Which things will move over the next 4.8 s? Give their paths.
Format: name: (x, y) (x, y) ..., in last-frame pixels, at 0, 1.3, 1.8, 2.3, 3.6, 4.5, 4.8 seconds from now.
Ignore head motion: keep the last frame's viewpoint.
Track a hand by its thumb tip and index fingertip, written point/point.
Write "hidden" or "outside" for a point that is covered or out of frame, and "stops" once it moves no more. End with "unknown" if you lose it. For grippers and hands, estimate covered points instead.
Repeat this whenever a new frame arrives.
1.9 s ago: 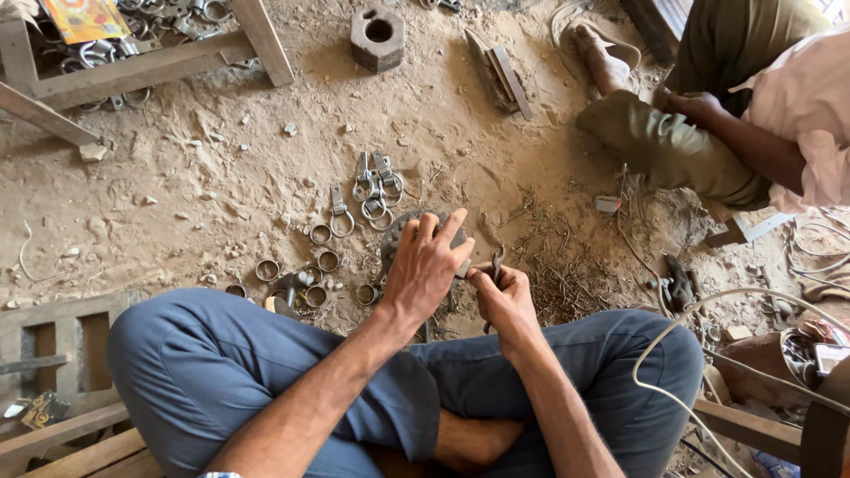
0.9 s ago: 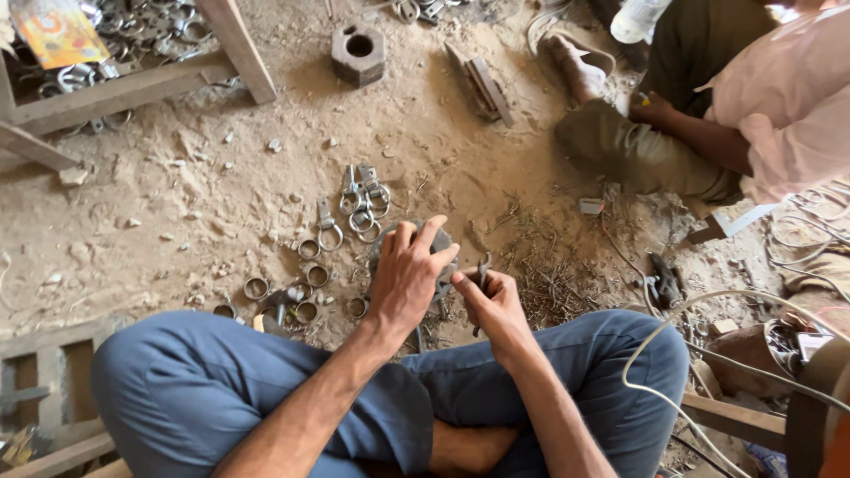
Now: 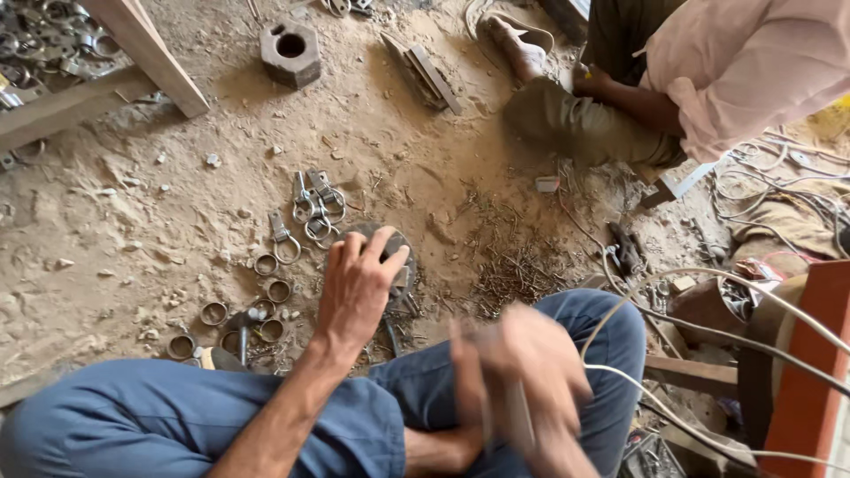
steel wrench: (515, 405) (463, 268) (465, 269) (462, 280) (457, 273) stops
left hand: (390, 265)/(402, 243) (409, 285)/(401, 278) (406, 279)/(398, 273) (397, 273)/(397, 286) (400, 283)/(399, 284) (402, 291)/(395, 286) (404, 291)/(396, 287)
right hand: (426, 269)/(441, 275) (440, 266)/(442, 284) (439, 267)/(437, 273) (442, 280)/(458, 295) (439, 274)/(441, 286) stops

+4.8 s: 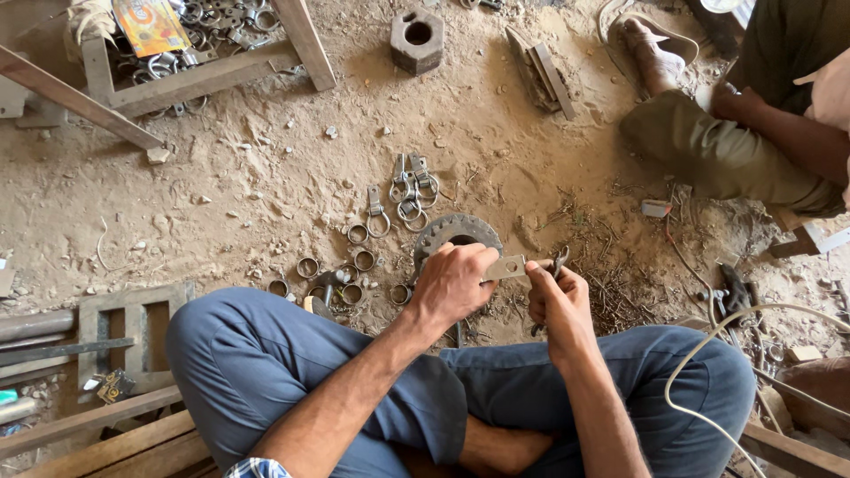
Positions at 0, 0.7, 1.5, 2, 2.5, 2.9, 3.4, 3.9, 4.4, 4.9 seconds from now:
steel wrench: (555, 271) (536, 278) (536, 279) (544, 274) (561, 268) (560, 260) (524, 264) (545, 261) (536, 269) (516, 281)
metal ring clamp with flat tab: (495, 270) (493, 274) (493, 273) (495, 271) (490, 263) (462, 255) (468, 252) (490, 247) (475, 255) (481, 275)
left hand: (494, 275)/(488, 269) (477, 265)/(478, 270) (478, 269)/(478, 270) (484, 272)/(483, 270) (495, 268)/(485, 264) (474, 255)/(459, 240) (469, 259)/(464, 229) (495, 251)/(488, 227) (475, 222)/(485, 246) (479, 246)/(486, 269)
right hand: (534, 265)/(533, 279) (522, 276)/(532, 289) (521, 277)/(530, 290) (528, 272)/(522, 284) (541, 260)/(527, 266) (549, 267)/(547, 260) (522, 269)/(519, 248) (511, 254)/(517, 241) (517, 267)/(521, 254) (496, 289)/(500, 268)

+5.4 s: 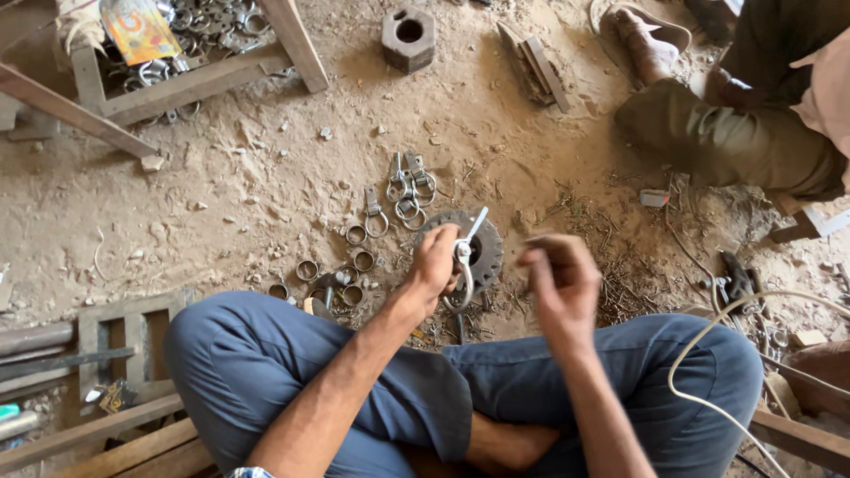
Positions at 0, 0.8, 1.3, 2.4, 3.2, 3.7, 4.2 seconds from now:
steel wrench: (541, 259) (528, 262) (527, 281) (530, 283) (524, 275) (531, 287) (515, 307)
metal ring clamp with flat tab: (462, 254) (483, 295) (474, 310) (490, 295) (489, 265) (492, 270) (497, 301)
left hand: (452, 232)/(463, 251) (493, 270)/(492, 291) (492, 276)/(496, 298) (492, 261)/(485, 288) (479, 242)/(485, 265) (489, 256)/(480, 268) (497, 280)/(488, 299)
right hand: (530, 253)/(531, 241) (551, 250)/(565, 215) (543, 244)/(557, 261) (552, 243)/(550, 223) (545, 250)/(531, 239) (571, 250)/(560, 229) (532, 271)/(514, 253)

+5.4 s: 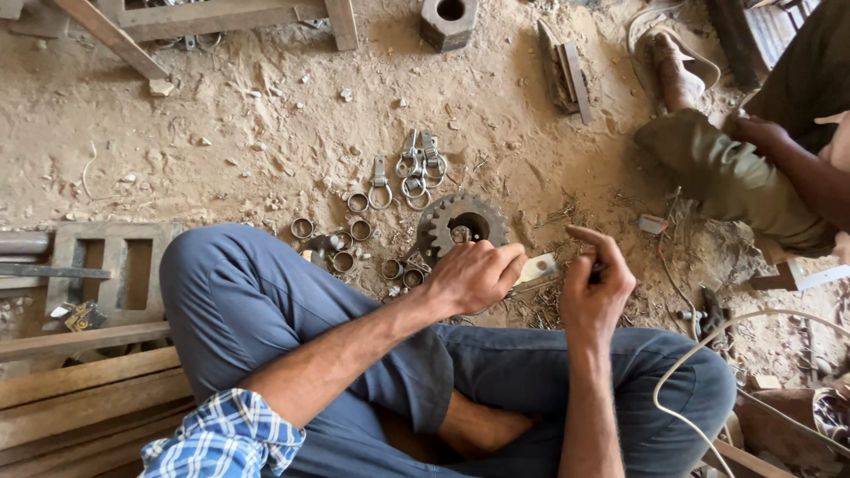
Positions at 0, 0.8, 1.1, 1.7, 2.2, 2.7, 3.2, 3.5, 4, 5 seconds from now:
steel wrench: (547, 279) (574, 263) (557, 273) (556, 272) (553, 258) (549, 250) (551, 246) (548, 244) (513, 252) (478, 233)
metal ring clamp with flat tab: (522, 275) (464, 204) (425, 214) (398, 209) (400, 193) (396, 196) (403, 201) (402, 189) (392, 179) (471, 152)
left hand: (523, 259)/(512, 270) (479, 195)/(471, 189) (409, 181)/(424, 190) (393, 187)/(398, 194) (404, 189)/(408, 185) (402, 192)/(401, 193) (407, 187)/(407, 183) (401, 183)/(401, 176) (409, 177)/(400, 170) (454, 165)/(455, 154)
right hand: (591, 253)/(576, 227) (612, 248)/(594, 244) (592, 256)/(572, 252) (586, 258)/(565, 257) (581, 257)/(555, 254) (578, 256)/(554, 252) (583, 253)/(561, 252) (581, 252)/(560, 249) (539, 254)/(530, 247) (498, 247)/(522, 223)

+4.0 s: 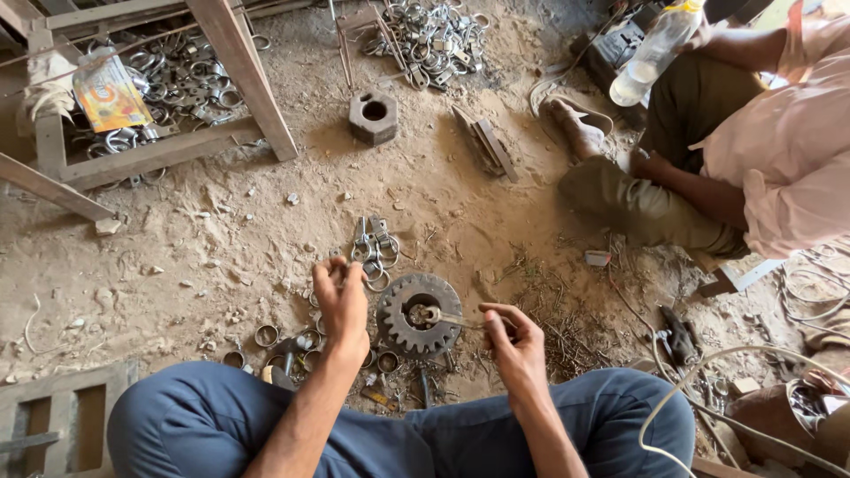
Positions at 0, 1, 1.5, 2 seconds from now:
steel wrench: (460, 321) (427, 308) (427, 318) (427, 318)
metal ring clamp with flat tab: (339, 272) (398, 243) (409, 245) (445, 267)
left hand: (354, 267)/(345, 262) (384, 257)/(384, 247) (391, 258)/(397, 240) (415, 269)/(426, 256)
right hand: (489, 314)/(481, 308) (453, 314)/(471, 286) (447, 313)/(475, 278) (453, 304)/(481, 265)

